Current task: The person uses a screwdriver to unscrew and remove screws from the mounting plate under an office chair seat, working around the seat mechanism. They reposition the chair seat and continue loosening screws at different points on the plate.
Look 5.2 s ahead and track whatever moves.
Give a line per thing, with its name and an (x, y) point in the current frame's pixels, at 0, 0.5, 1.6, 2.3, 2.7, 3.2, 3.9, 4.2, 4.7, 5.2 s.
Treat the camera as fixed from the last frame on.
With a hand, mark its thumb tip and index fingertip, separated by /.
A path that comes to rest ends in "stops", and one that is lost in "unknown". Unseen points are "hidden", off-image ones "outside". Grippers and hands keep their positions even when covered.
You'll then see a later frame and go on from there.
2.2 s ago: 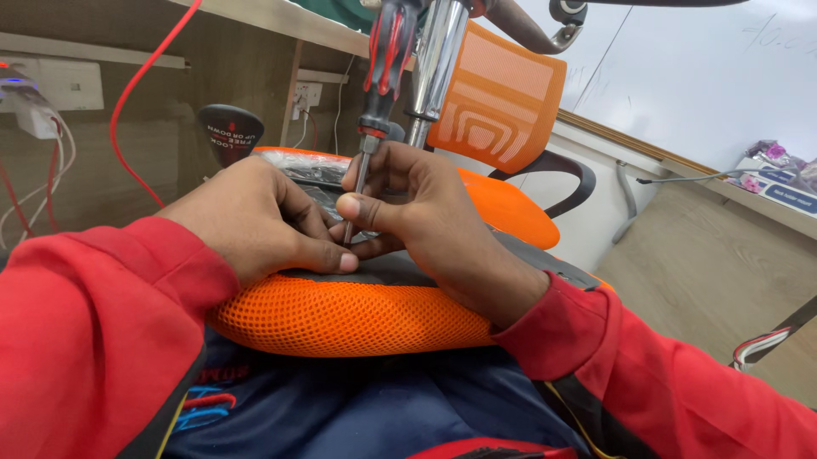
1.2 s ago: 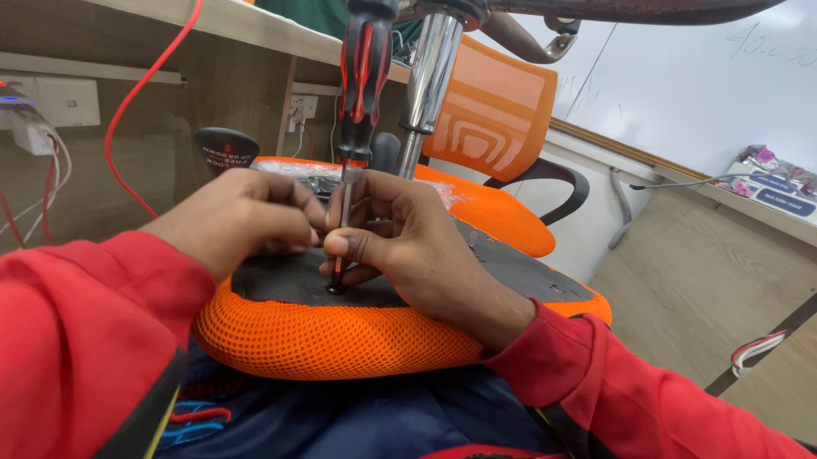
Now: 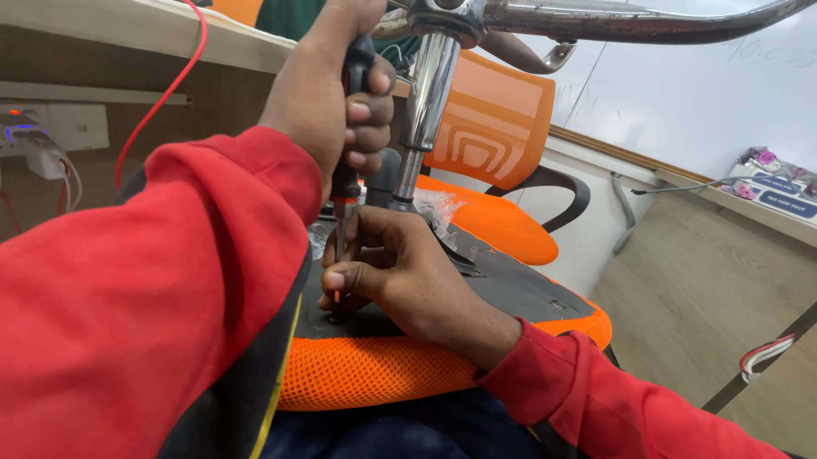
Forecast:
red and black screwdriver: (347, 172) (365, 54) (342, 173) (347, 58) (354, 164) (358, 163) (370, 169) (372, 170) (372, 168) (365, 161)
left hand: (374, 0)/(367, 87) (402, 12)/(404, 93) (335, 4)/(328, 83) (381, 23)/(374, 92) (362, 210)/(376, 185) (341, 305)/(328, 288) (347, 308)/(339, 298) (348, 311)/(341, 303) (350, 310)/(340, 302) (357, 304)/(336, 302)
right hand: (321, 276)/(337, 265) (328, 271)/(313, 236) (324, 275)/(340, 267) (346, 266)/(326, 230) (341, 254)/(340, 254) (340, 256)/(336, 252) (344, 254)/(361, 249) (342, 254)/(356, 252) (341, 252)/(353, 248) (367, 109)/(354, 90)

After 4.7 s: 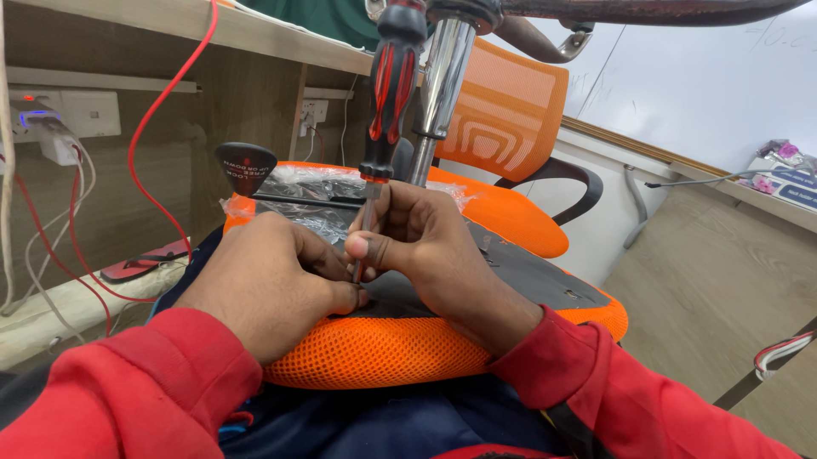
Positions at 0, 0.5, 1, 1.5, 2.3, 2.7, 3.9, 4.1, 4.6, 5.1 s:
red and black screwdriver: (379, 153) (372, 145) (373, 146) (368, 150) (360, 151) (355, 149) (366, 148) (369, 149) (332, 147) (359, 146)
right hand: (347, 240)/(360, 237) (374, 89)/(361, 70) outside/(369, 6) outside/(379, 25) outside/(327, 6) outside outside outside outside outside

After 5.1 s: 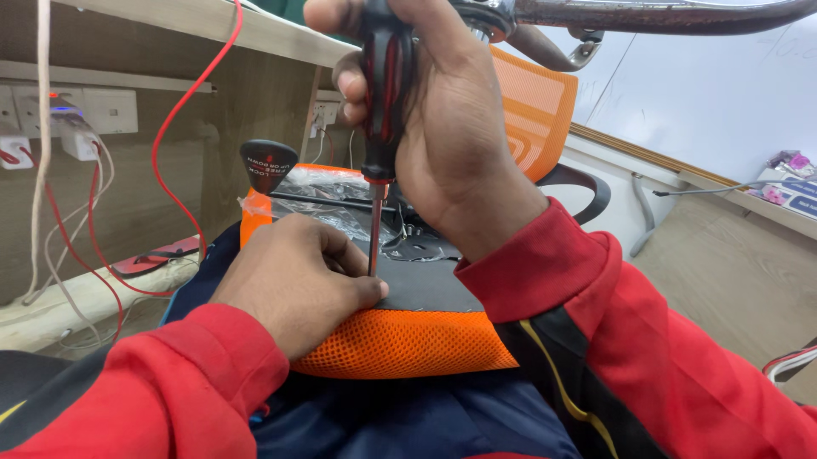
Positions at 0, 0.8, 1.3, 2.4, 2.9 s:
red and black screwdriver: (382, 148) (378, 145) (360, 135) (393, 135) (402, 143)
left hand: (380, 289)/(358, 289) (380, 286)/(374, 254) (381, 276)/(377, 252) (370, 276)/(349, 260) (374, 280)/(351, 272)
right hand: outside/(347, 11) outside (356, 96)/(318, 99) (376, 195)/(353, 190) (379, 205)/(371, 205)

